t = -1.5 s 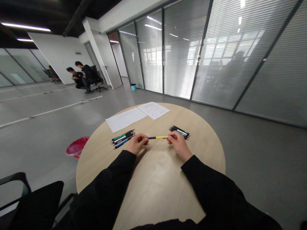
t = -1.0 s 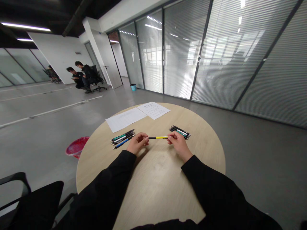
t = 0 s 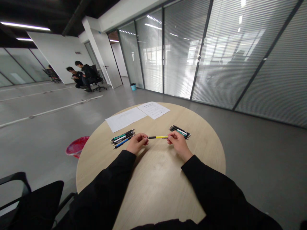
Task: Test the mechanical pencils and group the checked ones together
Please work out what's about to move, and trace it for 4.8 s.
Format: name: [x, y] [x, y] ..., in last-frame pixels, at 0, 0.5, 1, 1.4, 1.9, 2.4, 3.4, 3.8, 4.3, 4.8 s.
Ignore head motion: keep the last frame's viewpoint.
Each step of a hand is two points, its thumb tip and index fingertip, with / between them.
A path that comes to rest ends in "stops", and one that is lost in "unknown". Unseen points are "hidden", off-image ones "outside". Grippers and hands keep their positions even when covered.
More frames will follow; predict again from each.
yellow pen with black grip: [158, 137] [158, 137] [158, 137] [159, 136] [161, 135] [162, 134] [161, 136] [160, 137] [164, 135] [167, 133]
small metal pen tip cone: hidden hidden hidden [146, 137] [145, 136] [147, 140] [151, 148] stops
left hand: [149, 139]/[147, 139] [148, 137]/[147, 139] [149, 137]/[147, 141] [147, 136]/[146, 140] [146, 137]/[144, 136] [149, 144]/[148, 144] [149, 140]/[148, 139] [148, 139]/[148, 140] [146, 136]/[144, 139] [142, 134]/[140, 136]
right hand: [168, 136]/[169, 137] [168, 136]/[169, 137] [168, 136]/[169, 137] [168, 135]/[169, 137] [169, 134]/[170, 135] [170, 134]/[172, 135] [170, 135]/[171, 136] [169, 135]/[170, 137] [173, 133]/[173, 134] [176, 132]/[177, 133]

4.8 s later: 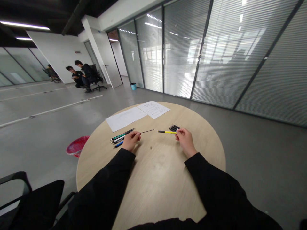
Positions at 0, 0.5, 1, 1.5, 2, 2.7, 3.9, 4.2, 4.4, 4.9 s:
yellow pen with black grip: [167, 132] [160, 139] stops
thin dark pen refill: [147, 131] [151, 133] [153, 136] [155, 138] [157, 140] [158, 143] stops
left hand: [142, 133]/[140, 136] [145, 135]/[143, 137] [148, 137]/[146, 139] [149, 138]/[147, 141] [149, 139]/[148, 142] [144, 139]/[144, 140] [144, 141]/[144, 143] [143, 140]/[143, 141] [142, 141]/[143, 141] [144, 141]/[146, 142]
right hand: [176, 132]/[177, 132] [169, 139]/[168, 141] [169, 142]/[169, 144] [166, 140]/[165, 139] [165, 142]/[164, 143] [168, 145]/[168, 146] [168, 147]/[168, 148] [168, 146]/[168, 148] [169, 144]/[169, 146] [168, 142]/[168, 144]

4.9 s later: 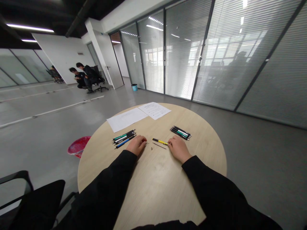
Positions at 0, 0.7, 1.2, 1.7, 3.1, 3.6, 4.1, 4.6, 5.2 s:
yellow pen with black grip: [161, 142] [165, 135] [166, 135] [166, 135] [166, 131] [166, 132] [165, 134] [160, 138] [160, 138]
thin dark pen refill: [159, 146] [159, 146] [160, 145] [160, 144] [148, 131] [149, 132] [148, 133] [150, 137] hidden
left hand: [145, 142]/[147, 143] [154, 142]/[156, 144] [155, 143]/[153, 146] [155, 142]/[154, 146] [143, 135]/[144, 135] [144, 136]/[145, 135] [142, 135]/[143, 135] [149, 139]/[149, 137] [148, 139]/[147, 140]
right hand: [169, 144]/[169, 145] [173, 139]/[172, 140] [174, 139]/[173, 141] [174, 139]/[174, 140] [174, 136]/[174, 136] [174, 136]/[174, 136] [174, 136]/[173, 137] [170, 139]/[169, 140] [169, 140]/[168, 141]

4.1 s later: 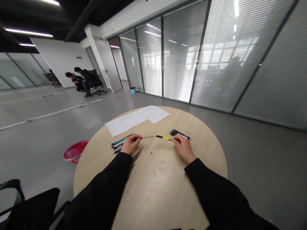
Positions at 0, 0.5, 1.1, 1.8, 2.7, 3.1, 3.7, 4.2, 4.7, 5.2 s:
yellow pen with black grip: [165, 138] [160, 142] [160, 142] [158, 146] [158, 145] [158, 145] [158, 145] stops
left hand: [141, 139]/[142, 139] [149, 143]/[149, 141] [147, 143]/[146, 144] [148, 143]/[147, 145] [149, 143]/[147, 145] [149, 143]/[146, 144] [148, 142]/[147, 143] [144, 145]/[146, 145] [146, 148]/[146, 150] [145, 145]/[145, 147]
right hand: [174, 140]/[173, 141] [170, 143]/[168, 144] [169, 144]/[168, 144] [168, 148]/[165, 148] stops

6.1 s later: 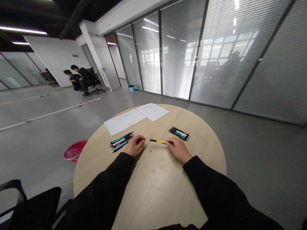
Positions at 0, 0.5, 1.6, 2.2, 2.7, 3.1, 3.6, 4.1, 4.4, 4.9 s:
small metal pen tip cone: [151, 151] [151, 151] [151, 151] [151, 151] [151, 151] [149, 147] [146, 143] [144, 139] stops
left hand: [145, 141]/[145, 141] [146, 141]/[146, 141] [146, 141]/[145, 141] [148, 142]/[146, 143] [148, 144]/[147, 144] [153, 150]/[148, 152] [150, 147]/[147, 151] [144, 137]/[142, 143] stops

